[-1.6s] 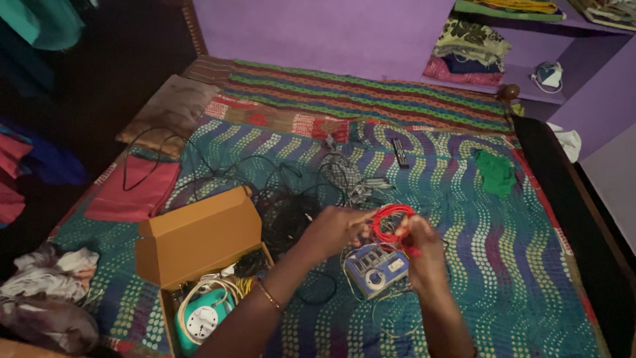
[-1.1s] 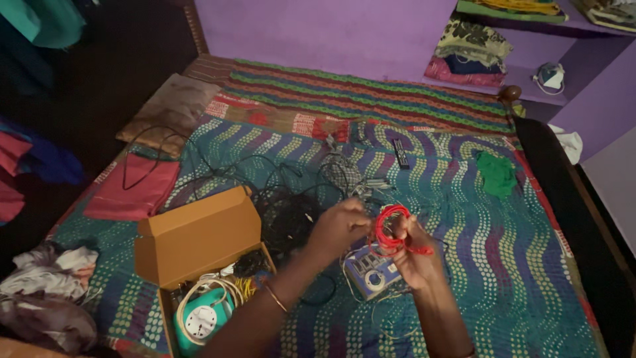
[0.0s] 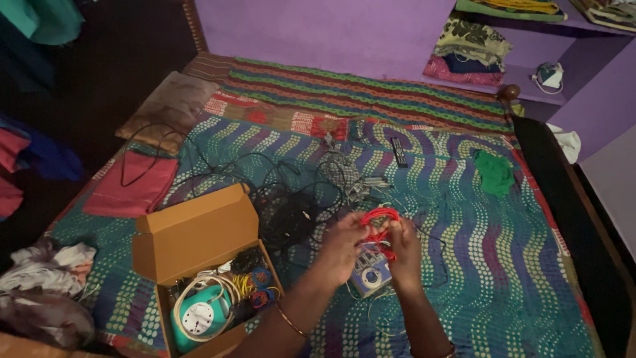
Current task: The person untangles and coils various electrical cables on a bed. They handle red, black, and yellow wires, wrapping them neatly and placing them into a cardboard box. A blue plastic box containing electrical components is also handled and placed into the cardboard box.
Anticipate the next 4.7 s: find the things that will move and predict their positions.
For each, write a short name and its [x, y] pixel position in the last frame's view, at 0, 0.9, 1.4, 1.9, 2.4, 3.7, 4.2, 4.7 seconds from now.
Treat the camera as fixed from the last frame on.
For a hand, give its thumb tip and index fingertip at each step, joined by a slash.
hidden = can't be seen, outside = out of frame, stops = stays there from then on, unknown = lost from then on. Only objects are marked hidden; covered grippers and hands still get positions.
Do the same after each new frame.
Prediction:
red wire coil: [379, 225] [388, 228] [380, 229] [354, 230] [286, 270] [265, 313] [263, 287] [261, 294]
left hand: [366, 231]/[367, 221] [370, 240]/[381, 215] [354, 228]/[349, 227] [340, 229]/[350, 240] [271, 267]/[281, 271] [257, 301]/[254, 305] [261, 277]/[257, 275] [269, 281]/[267, 277]
right hand: [395, 224]/[383, 228] [402, 220]/[395, 228] [391, 220]/[381, 228] [367, 221]/[363, 224] [287, 263]/[288, 269] [266, 301]/[272, 299] [289, 269]/[288, 261] [290, 267]/[294, 260]

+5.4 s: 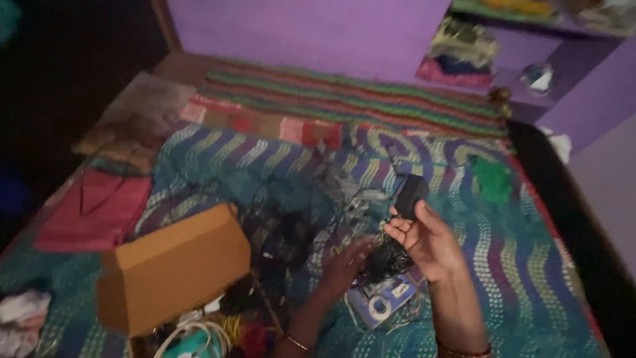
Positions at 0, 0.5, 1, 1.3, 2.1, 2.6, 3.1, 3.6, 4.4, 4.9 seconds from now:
black wire bundle with adapter: [390, 251] [404, 259] [407, 264] [405, 252] [360, 286] [257, 304] [184, 341] [172, 347] [175, 350] [195, 344]
left hand: [366, 256]/[370, 238] [387, 247]/[384, 244] [416, 248]/[408, 250] [400, 238]/[378, 214] [353, 272]/[346, 251] [232, 306]/[233, 292] [166, 349]/[163, 347] [153, 339]/[143, 346] [181, 356]/[153, 348] [290, 308]/[269, 292]
right hand: [421, 202]/[406, 205] [469, 204]/[451, 205] [398, 269]/[403, 211] [418, 250]/[409, 235] [378, 249]/[369, 242] [293, 278]/[298, 259] [214, 312]/[228, 296] [197, 320]/[205, 306] [183, 357]/[188, 323] [345, 291]/[353, 283]

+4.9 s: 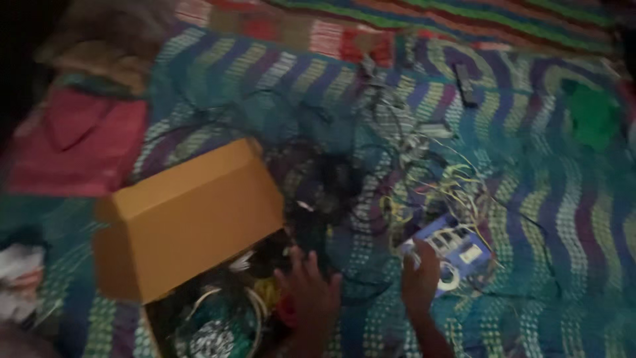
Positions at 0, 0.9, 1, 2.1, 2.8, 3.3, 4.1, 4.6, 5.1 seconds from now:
yellow-green wire: [396, 211] [426, 226] [436, 248] [575, 233] [604, 275] [603, 274] [527, 244] [549, 237] [542, 256]
left hand: [337, 274]/[310, 255] [421, 226]/[410, 188] [456, 247]/[441, 209] [463, 245]/[449, 254] [603, 297]/[578, 291] [630, 281]/[581, 270] [542, 252]/[517, 235] [522, 255]/[513, 253] [536, 266]/[521, 262]
right hand: [409, 253]/[417, 241] [457, 224]/[439, 236] [469, 221]/[450, 232] outside outside/[608, 288] [617, 295]/[607, 320] [538, 255]/[521, 269] outside/[630, 190] [575, 264]/[530, 258]

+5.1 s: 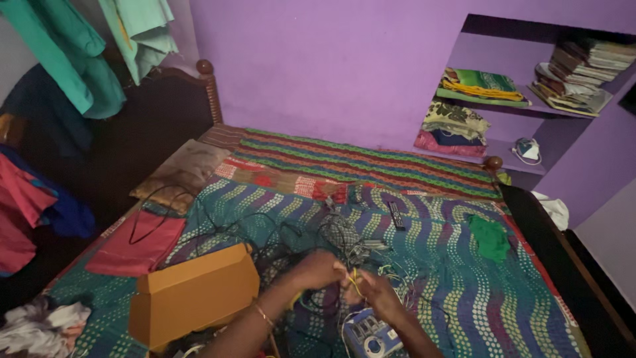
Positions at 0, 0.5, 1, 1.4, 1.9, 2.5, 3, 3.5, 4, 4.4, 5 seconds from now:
yellow-green wire: [354, 280] [370, 262] [360, 296] [352, 293] [335, 289] [290, 309] outside outside outside hidden hidden
long black AV cable with plugs: [281, 264] [281, 264] [281, 264] [281, 264] [281, 264] [281, 264] [281, 264] [281, 264] [281, 264] [290, 267] [304, 269]
left hand: [346, 282]/[347, 284] [362, 276]/[362, 283] [362, 289]/[356, 278] [355, 274]/[352, 277] [339, 273]/[329, 279] [283, 317]/[283, 308] outside outside outside/[223, 352] [228, 330]/[217, 322] [364, 256]/[370, 253]
right hand: [358, 278]/[351, 283] [381, 245]/[378, 243] [367, 288]/[355, 276] [358, 288]/[351, 292] [343, 289]/[337, 288] [296, 306]/[296, 316] [238, 357]/[230, 346] outside [258, 332]/[261, 316] [280, 293]/[281, 290] [383, 251]/[379, 244]

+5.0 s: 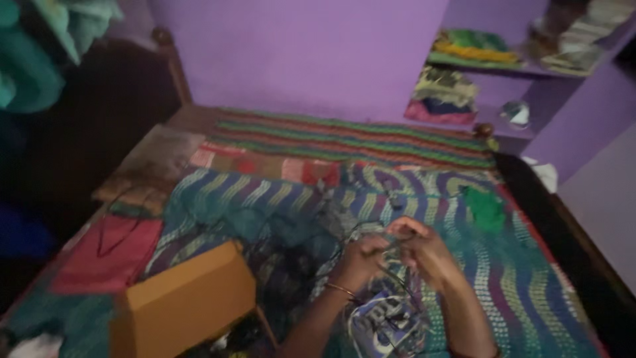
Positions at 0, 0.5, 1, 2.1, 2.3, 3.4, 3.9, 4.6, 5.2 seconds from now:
long black AV cable with plugs: [308, 268] [334, 252] [312, 278] [301, 277] [301, 276] [324, 286] [329, 290] stops
left hand: [378, 250]/[384, 245] [315, 189]/[318, 200] [292, 203]/[281, 204] [292, 210]/[293, 215] [290, 226]/[287, 221] [373, 265]/[373, 272] [370, 254]/[372, 265] [386, 277]/[387, 274] [394, 273]/[393, 271]
right hand: [402, 243]/[396, 236] [448, 264]/[444, 274] [483, 232]/[477, 236] [397, 257]/[391, 270] [394, 260]/[389, 271] [391, 259]/[390, 247] [397, 264]/[395, 254] [442, 258]/[429, 241] [453, 243]/[440, 234]

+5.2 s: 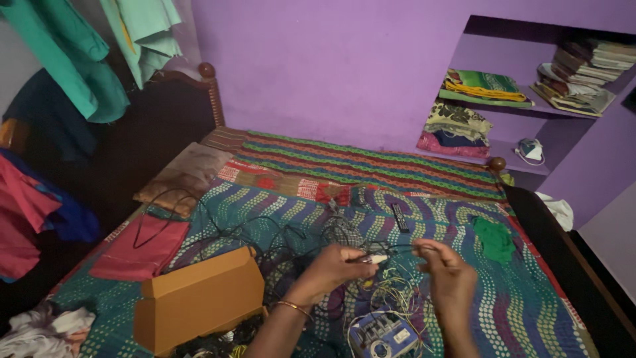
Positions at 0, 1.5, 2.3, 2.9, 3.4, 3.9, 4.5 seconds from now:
long black AV cable with plugs: [323, 283] [310, 285] [321, 290] [302, 277] [301, 278] [315, 289] [307, 283]
left hand: [374, 268]/[375, 269] [332, 246]/[329, 253] [350, 255]/[349, 261] [368, 270]/[359, 271] [365, 264]/[365, 263] [355, 256]/[357, 252] [313, 232]/[315, 231]
right hand: [430, 248]/[420, 240] [441, 277]/[443, 281] [384, 264]/[382, 260] [389, 265]/[383, 270] [402, 269]/[396, 274] [444, 276]/[432, 288] [444, 282]/[434, 284]

